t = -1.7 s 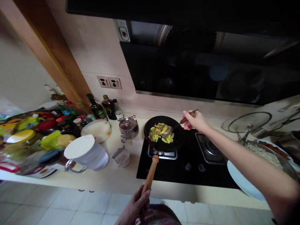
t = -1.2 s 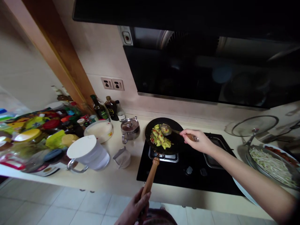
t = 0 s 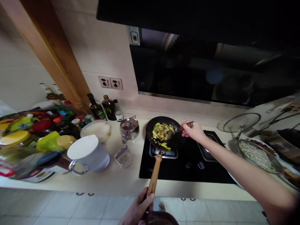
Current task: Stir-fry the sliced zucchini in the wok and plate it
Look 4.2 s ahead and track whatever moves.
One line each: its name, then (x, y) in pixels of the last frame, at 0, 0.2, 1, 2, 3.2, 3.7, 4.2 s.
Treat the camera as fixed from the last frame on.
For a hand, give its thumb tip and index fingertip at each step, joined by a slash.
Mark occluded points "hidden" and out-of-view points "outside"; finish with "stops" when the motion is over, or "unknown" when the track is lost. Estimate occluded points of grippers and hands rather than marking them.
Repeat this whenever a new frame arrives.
metal spatula with wooden handle: (179, 130) (186, 125) (180, 144) (175, 139) (191, 142) (192, 158) (190, 150)
left hand: (154, 192)/(154, 197) (154, 192)/(154, 198) (154, 191)/(155, 194) (154, 192)/(154, 197) (150, 187)/(154, 193) (149, 180)/(151, 184) (151, 195)/(149, 196)
right hand: (184, 124)/(182, 126) (188, 123)/(187, 123) (192, 159)/(186, 160) (184, 148)/(177, 148) (203, 159)/(197, 155) (210, 179)/(203, 177) (209, 164)/(203, 165)

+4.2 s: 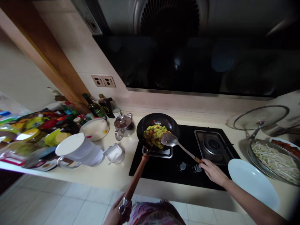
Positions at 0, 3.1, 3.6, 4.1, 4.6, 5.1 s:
metal spatula with wooden handle: (186, 151) (186, 151) (186, 151) (185, 150) (180, 143) (174, 127)

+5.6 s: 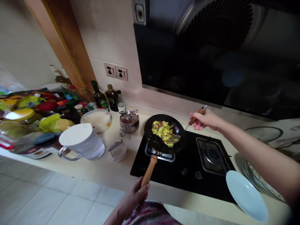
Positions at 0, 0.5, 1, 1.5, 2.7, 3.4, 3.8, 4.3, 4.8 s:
metal spatula with wooden handle: (186, 129) (187, 129) (180, 131) (180, 164) (183, 135) (188, 162) (194, 130) (181, 144) (189, 151)
sliced zucchini stir-fry: (164, 133) (162, 130) (160, 135) (162, 137) (158, 134) (162, 141) (163, 133) (161, 137) (161, 137)
left hand: (151, 181)/(149, 182) (151, 182)/(149, 180) (151, 182)/(149, 181) (153, 183)/(151, 184) (153, 184)/(152, 186) (154, 185)/(153, 187) (154, 185)/(152, 188) (154, 185)/(152, 186) (153, 185)/(152, 186)
right hand: (188, 117)/(189, 119) (191, 128)/(189, 126) (184, 140)/(179, 136) (197, 194)/(184, 185) (190, 138)/(186, 135) (205, 184)/(193, 183) (197, 133)/(194, 131) (196, 153)/(192, 149) (200, 160)/(197, 156)

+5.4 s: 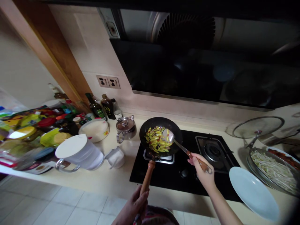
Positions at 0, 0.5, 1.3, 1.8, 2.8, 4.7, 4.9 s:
metal spatula with wooden handle: (183, 149) (181, 141) (179, 142) (177, 141) (183, 154) hidden (182, 166)
right hand: (195, 158)/(193, 154) (186, 153)/(185, 148) (186, 152)/(185, 148) (184, 151)/(183, 147) (194, 186)/(188, 180) unknown

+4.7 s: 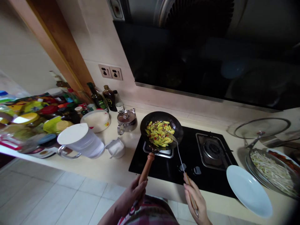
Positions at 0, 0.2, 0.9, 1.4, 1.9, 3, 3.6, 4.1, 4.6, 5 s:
metal spatula with wooden handle: hidden (181, 161) (187, 158) (181, 151) (182, 149) (184, 158) (181, 159) stops
left hand: (148, 179)/(148, 181) (148, 179)/(148, 181) (148, 180)/(148, 182) (147, 179)/(147, 182) (147, 179)/(147, 182) (144, 182)/(146, 183) (144, 182)/(144, 188) stops

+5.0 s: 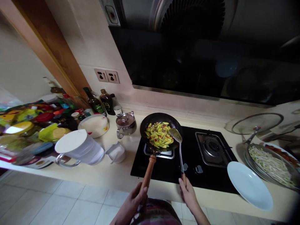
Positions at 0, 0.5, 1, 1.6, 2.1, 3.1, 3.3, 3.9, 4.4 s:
metal spatula with wooden handle: (181, 157) (181, 158) (184, 157) (184, 126) (173, 126) (174, 122) (182, 124) (182, 119) (173, 138)
sliced zucchini stir-fry: (159, 135) (159, 135) (159, 135) (159, 135) (156, 135) (157, 129) (157, 129) (156, 133) (157, 135)
right hand: (180, 178)/(179, 178) (180, 178)/(179, 180) (188, 182)/(188, 170) (186, 124)/(186, 126) (176, 127)/(175, 128) (174, 113)/(176, 119) (177, 116)/(182, 119) (185, 116)/(186, 116) (175, 142)/(169, 139)

